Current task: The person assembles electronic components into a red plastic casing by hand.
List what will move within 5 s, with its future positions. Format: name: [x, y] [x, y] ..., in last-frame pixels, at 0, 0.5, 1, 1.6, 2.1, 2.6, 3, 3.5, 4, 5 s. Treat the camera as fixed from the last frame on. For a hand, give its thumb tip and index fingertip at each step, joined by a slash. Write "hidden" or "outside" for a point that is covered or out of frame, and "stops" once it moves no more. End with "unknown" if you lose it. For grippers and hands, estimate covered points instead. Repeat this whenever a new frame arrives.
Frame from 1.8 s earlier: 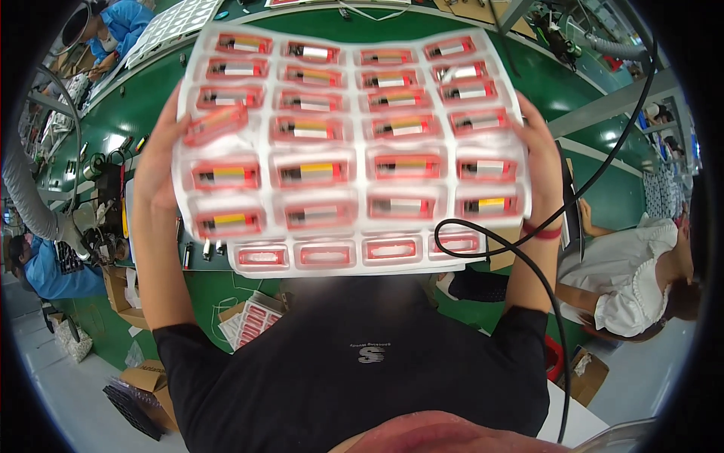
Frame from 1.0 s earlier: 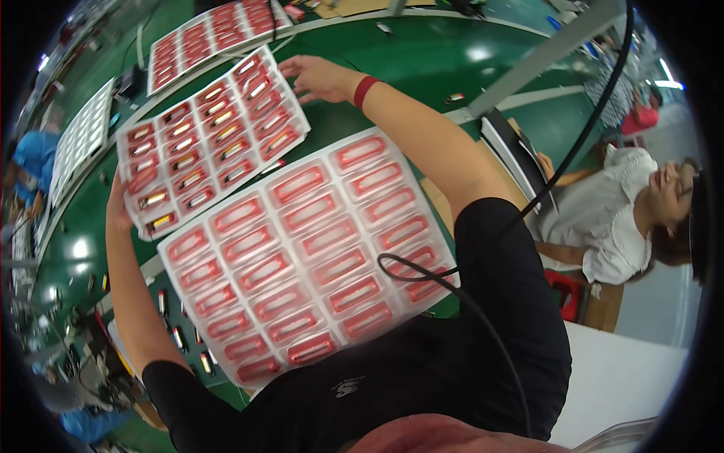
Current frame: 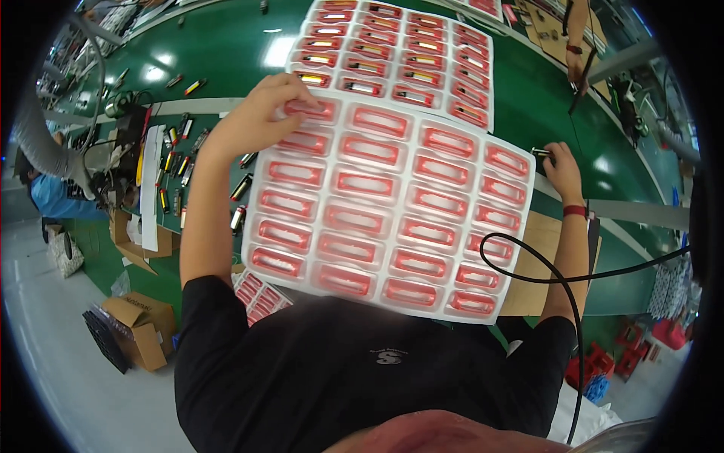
red plastic casing: [310, 109] [319, 59] [345, 100] [382, 134] [376, 144] [379, 141] [380, 150] [363, 135] [335, 166] [311, 106]
battery and circuit board module: [542, 152] [418, 202] [419, 133] [390, 138] [372, 144] [377, 144] [367, 146] [353, 150] [335, 154] [312, 106]
battery and circuit board module: [376, 207] [376, 207] [376, 207] [376, 207] [376, 207] [376, 207] [376, 207] hidden hidden [414, 183]
left hand: [297, 115]/[311, 100] [301, 69]/[307, 41] [316, 111]/[330, 71] [358, 155]/[382, 115] [362, 165]/[385, 125] [352, 147]/[378, 124] [345, 159]/[373, 130] [332, 141]/[352, 119] [303, 158]/[286, 97] [294, 106]/[292, 93]
right hand: [550, 156]/[550, 146] [438, 216]/[436, 191] [411, 151]/[411, 97] [397, 156]/[388, 136] [396, 173]/[376, 156] [404, 159]/[407, 120] [395, 163]/[395, 136] [376, 147]/[377, 123] [363, 173]/[346, 169] [413, 203]/[412, 184]

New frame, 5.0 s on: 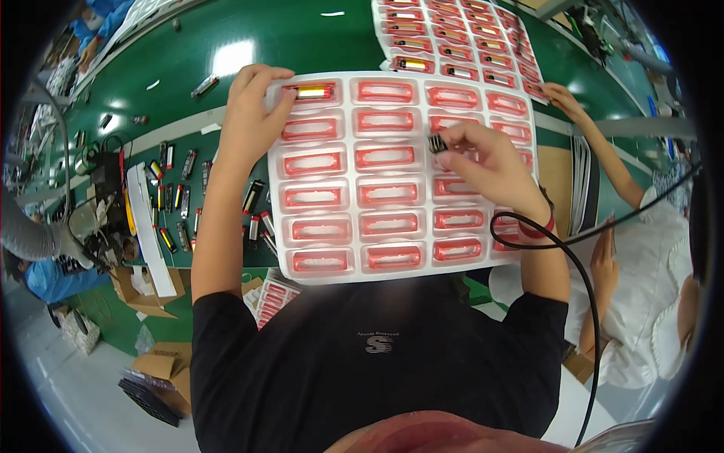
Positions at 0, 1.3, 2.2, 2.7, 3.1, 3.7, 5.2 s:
red plastic casing: [310, 129] [384, 101] [380, 108] [381, 119] [360, 140] [314, 125] hidden
red plastic casing: [312, 163] [312, 163] [312, 163] [312, 163] [312, 163] [312, 163] [351, 109]
battery and circuit board module: [441, 144] [393, 107] hidden hidden [357, 150] [314, 125] hidden
battery and circuit board module: [216, 93] [216, 93] [216, 93] [216, 93] [216, 93] [339, 66] [392, 111]
left hand: [295, 94]/[289, 82] [377, 126]/[382, 84] [357, 122]/[369, 86] [358, 130]/[372, 92] [326, 156]/[342, 107] [294, 125]/[293, 116] [373, 141]/[371, 97]
right hand: [445, 162]/[439, 145] [429, 115]/[423, 90] [419, 120]/[403, 84] [414, 122]/[404, 91] [394, 145]/[381, 109] [342, 72]/[331, 62] [424, 98]/[406, 86]

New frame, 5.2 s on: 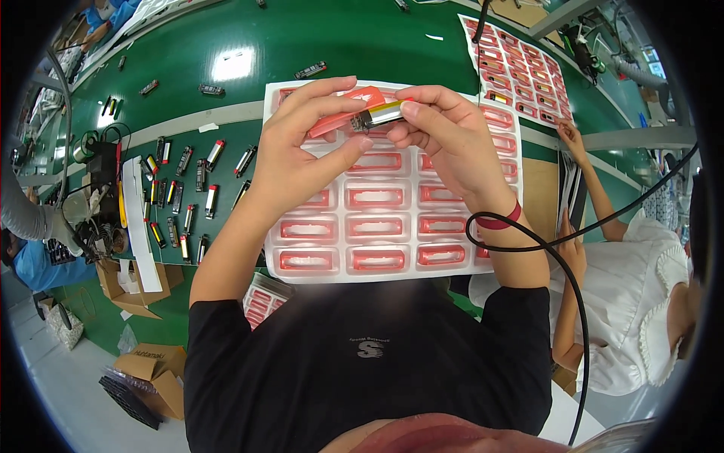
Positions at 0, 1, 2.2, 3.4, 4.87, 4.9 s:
red plastic casing: [343, 113] [365, 131] [356, 127] [365, 126] [307, 167] [307, 167]
battery and circuit board module: [380, 114] [366, 129] [382, 119] [370, 131] [309, 167] [309, 167]
battery and circuit board module: [310, 70] [310, 70] [310, 70] [310, 70] [401, 67] [398, 69]
left hand: [362, 145]/[362, 103] [364, 169]/[372, 111] [331, 119]/[365, 103] [353, 138]/[369, 107] [300, 208]/[303, 199] [300, 208]/[304, 200]
right hand: [412, 106]/[396, 94] [395, 133]/[393, 112] [410, 128]/[417, 108] [395, 133]/[390, 101] [411, 74]/[408, 62] [410, 78]/[407, 64]

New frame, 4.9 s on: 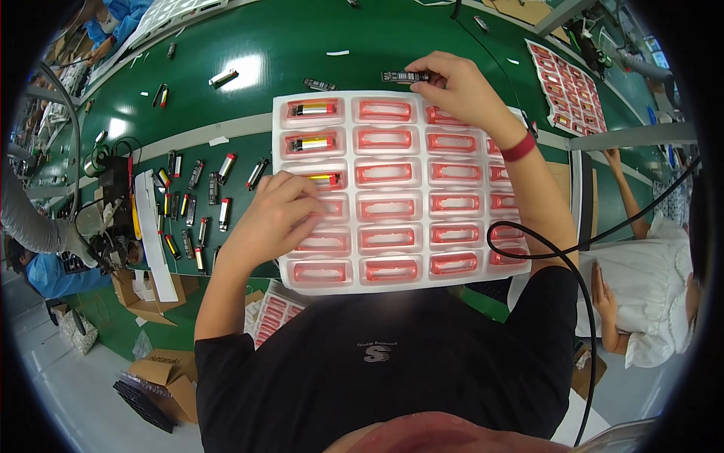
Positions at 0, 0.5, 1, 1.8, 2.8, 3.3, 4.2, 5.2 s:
red plastic casing: [325, 208] [329, 155] [340, 150] [314, 151] [349, 146] [354, 145] [367, 156] [328, 201]
battery and circuit board module: [406, 77] [399, 112] [384, 148] [371, 135] [352, 144] [357, 143] hidden [330, 197]
left hand: [313, 220]/[316, 212] [306, 140]/[328, 120] [299, 131]/[351, 123] [350, 160]/[337, 112] [317, 140]/[357, 124] [350, 153]/[361, 132] [337, 169]/[355, 139] [311, 204]/[321, 190]
right hand: [419, 86]/[415, 72] [423, 101]/[407, 106] [413, 150]/[402, 130] [410, 134]/[405, 120] [386, 146]/[381, 132] [389, 135]/[382, 113] [392, 165]/[376, 138] [426, 74]/[427, 67]

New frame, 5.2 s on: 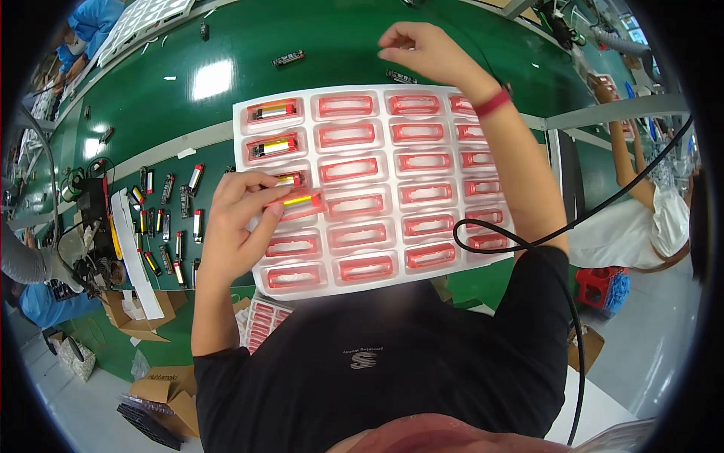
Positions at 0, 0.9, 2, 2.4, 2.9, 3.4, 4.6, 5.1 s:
red plastic casing: [291, 245] [291, 245] [282, 218] [313, 175] [328, 172] [318, 166] [338, 174] [344, 187]
battery and circuit board module: [402, 78] [327, 177] [351, 155] [347, 167] [330, 172] [324, 172] hidden hidden
left hand: [278, 210]/[286, 194] [309, 196]/[312, 163] [278, 225]/[280, 184] [313, 195]/[317, 152] [327, 196]/[333, 144] [309, 179]/[321, 146] [315, 185]/[326, 154] [325, 203]/[336, 164]
right hand: [387, 64]/[389, 57] [341, 159]/[333, 165] [375, 158]/[353, 143] [368, 172]/[358, 145] [352, 173]/[355, 154] [344, 178]/[346, 166] [369, 178]/[360, 157] [369, 193]/[362, 169]

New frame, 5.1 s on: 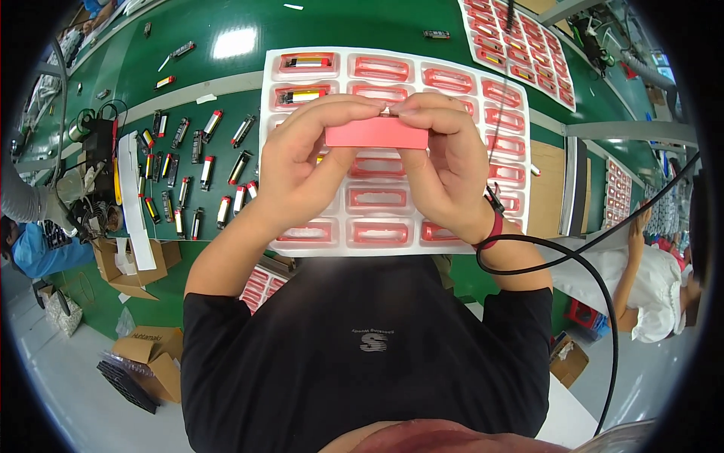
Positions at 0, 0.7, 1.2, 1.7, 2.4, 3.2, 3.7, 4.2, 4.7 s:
red plastic casing: [377, 134] [332, 183] [311, 202] [322, 195] stops
red plastic casing: [305, 233] [305, 233] [305, 233] [281, 196] [373, 146] [375, 145] [369, 149] [355, 162] [331, 230]
battery and circuit board module: [437, 35] [437, 35] [459, 39] [439, 56] [415, 134] [370, 146] [361, 146] hidden hidden
left hand: [352, 150]/[372, 109] [312, 192]/[325, 152] [291, 203]/[290, 184] [279, 201]/[278, 157] [357, 170]/[374, 120] [368, 169]/[389, 121] [364, 153]/[384, 126] [325, 170]/[352, 139] [312, 231]/[329, 198]
right hand: [400, 145]/[401, 115] [405, 104]/[384, 77] [463, 44]/[461, 34] [449, 62]/[444, 44] [433, 155]/[430, 131] [410, 157]/[406, 140] [402, 153]/[395, 133] [396, 163]/[383, 141] [408, 228]/[388, 180]

